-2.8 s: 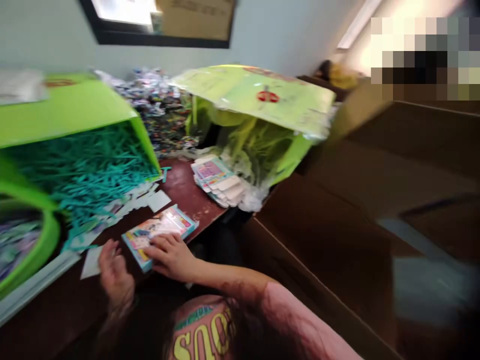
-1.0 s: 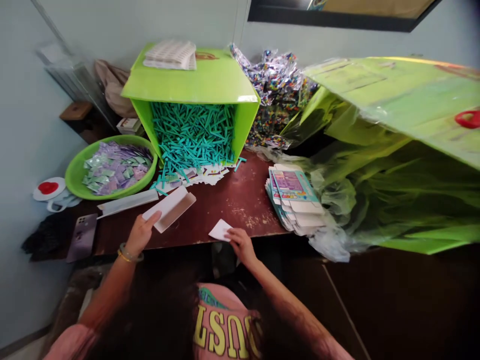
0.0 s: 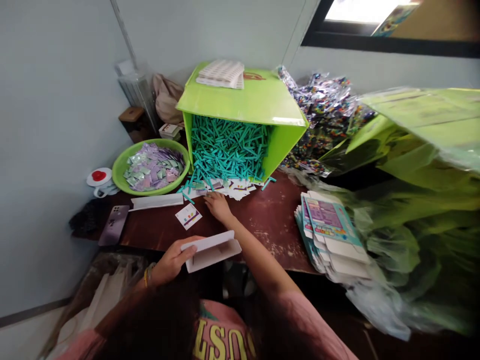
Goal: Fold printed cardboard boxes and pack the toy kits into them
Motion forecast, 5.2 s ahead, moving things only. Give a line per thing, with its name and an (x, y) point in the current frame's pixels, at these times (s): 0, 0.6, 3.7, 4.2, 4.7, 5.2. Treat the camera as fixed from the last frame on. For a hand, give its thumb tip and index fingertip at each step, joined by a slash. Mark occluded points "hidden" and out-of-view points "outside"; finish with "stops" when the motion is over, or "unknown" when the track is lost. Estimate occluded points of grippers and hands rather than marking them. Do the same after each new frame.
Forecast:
printed teal toy box: (212, 251) (170, 221) hidden (241, 217) stops
left hand: (198, 246)/(208, 241) (160, 222)/(165, 218) unknown
right hand: (210, 203)/(206, 199) (203, 213)/(198, 204) (344, 178)/(347, 175) (354, 193)/(357, 190) (381, 196)/(369, 196) (232, 225)/(229, 224)

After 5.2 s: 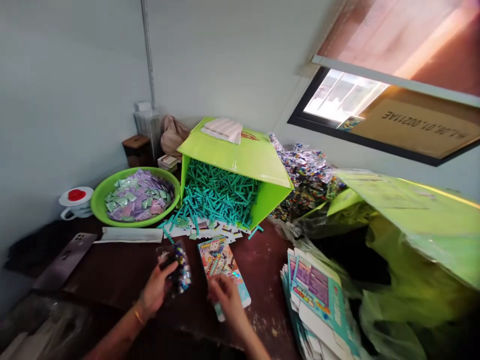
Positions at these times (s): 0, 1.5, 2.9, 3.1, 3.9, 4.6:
clear bag of toy bricks: (176, 268) (186, 295) (260, 314) (260, 308) (249, 312) (240, 286)
teal T-shaped plastic tool: hidden (178, 306) (263, 313) (262, 310) (253, 309) (252, 296)
left hand: (181, 262)/(179, 256) (190, 303)/(189, 295) unknown
right hand: (210, 279)/(207, 277) (179, 348)/(176, 330) (266, 331)/(266, 316) (265, 327)/(265, 313) (257, 331)/(255, 304) (269, 330)/(262, 294)

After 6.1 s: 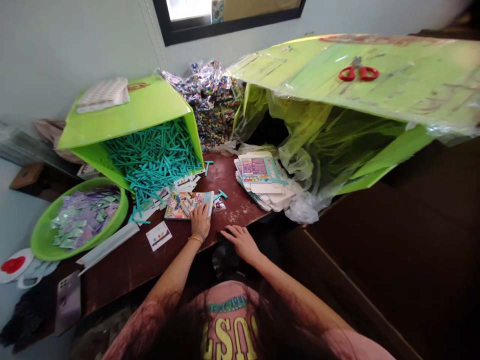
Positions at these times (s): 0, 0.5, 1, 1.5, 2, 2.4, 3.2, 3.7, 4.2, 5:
printed teal toy box: (189, 205) (189, 206) (189, 206) (189, 200) (205, 206) (203, 209) (206, 211) (206, 215) (126, 273) (113, 280)
small card with coloured figures: (159, 236) (159, 236) (159, 236) (159, 236) (159, 236) (159, 236) (159, 236) (159, 236) (158, 239) (192, 217)
teal T-shaped plastic tool: (221, 195) (220, 195) (222, 197) (194, 200) hidden hidden hidden hidden hidden hidden
long white paper sheet: (108, 246) (108, 246) (108, 246) (108, 246) (108, 246) (108, 246) (108, 246) (108, 246) (108, 246) (100, 256)
left hand: (209, 213)/(209, 203) (208, 211)/(209, 204) (209, 215)/(209, 206) (178, 202)/(180, 199) (190, 204)/(193, 197) (197, 203)/(196, 194) (191, 204)/(196, 192) (206, 225)/(195, 206) (123, 298)/(121, 277) (135, 229)/(133, 230)
right hand: (234, 241)/(221, 231) (211, 211)/(213, 210) (222, 207)/(228, 194) (211, 196)/(212, 186) (218, 194)/(212, 193) (213, 196)/(203, 189) (206, 200)/(199, 197) (213, 210)/(201, 205) (165, 258)/(158, 251) (195, 231)/(190, 225)

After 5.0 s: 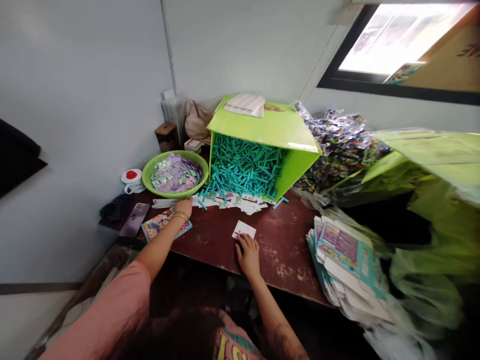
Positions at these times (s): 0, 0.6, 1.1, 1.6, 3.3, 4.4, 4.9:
printed teal toy box: (165, 225) (165, 225) (166, 228) (167, 216) stops
printed teal toy box: (343, 250) (343, 250) (343, 250) (343, 250) (243, 270) (235, 294) (235, 280)
long white paper sheet: (168, 203) (238, 242) (267, 235) (266, 224) (288, 222) stops
left hand: (197, 203)/(194, 203) (233, 218)/(231, 217) (181, 235)/(182, 224) (198, 222)/(195, 209) unknown
right hand: (238, 244)/(237, 236) (243, 245)/(235, 239) (272, 238)/(271, 236) (274, 226)/(284, 221) (273, 260)/(269, 247) (249, 272)/(238, 263) (250, 275)/(251, 254)

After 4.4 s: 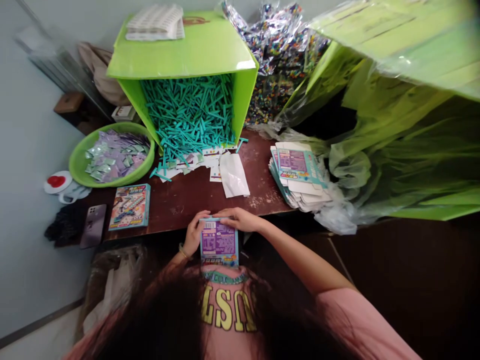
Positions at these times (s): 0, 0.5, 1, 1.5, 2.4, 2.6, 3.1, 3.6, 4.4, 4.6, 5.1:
printed teal toy box: (219, 242) (214, 232) (172, 213) (175, 213) (185, 200) (179, 199) (162, 188) (162, 190) (162, 193) (163, 191) (174, 190)
small card with coloured figures: (215, 174) (215, 174) (223, 172) (228, 200) (184, 188) (179, 192) hidden hidden hidden hidden hidden
left hand: (202, 219)/(208, 219) (193, 213)/(195, 209) (205, 224)/(200, 205) (189, 235)/(192, 217) (173, 193)/(174, 189) (170, 188)/(173, 190) (152, 190)/(154, 193) (158, 191)/(151, 196) (159, 190)/(156, 184) (161, 194)/(166, 190) (167, 193)/(172, 191)
right hand: (220, 221)/(212, 218) (222, 224)/(219, 205) (232, 184)/(233, 177) (222, 219)/(222, 203) (195, 185)/(183, 185) (189, 191)/(181, 188) (195, 176)/(196, 167) (209, 193)/(210, 180) (179, 196)/(165, 192) (186, 190)/(176, 179) (206, 165)/(200, 164)

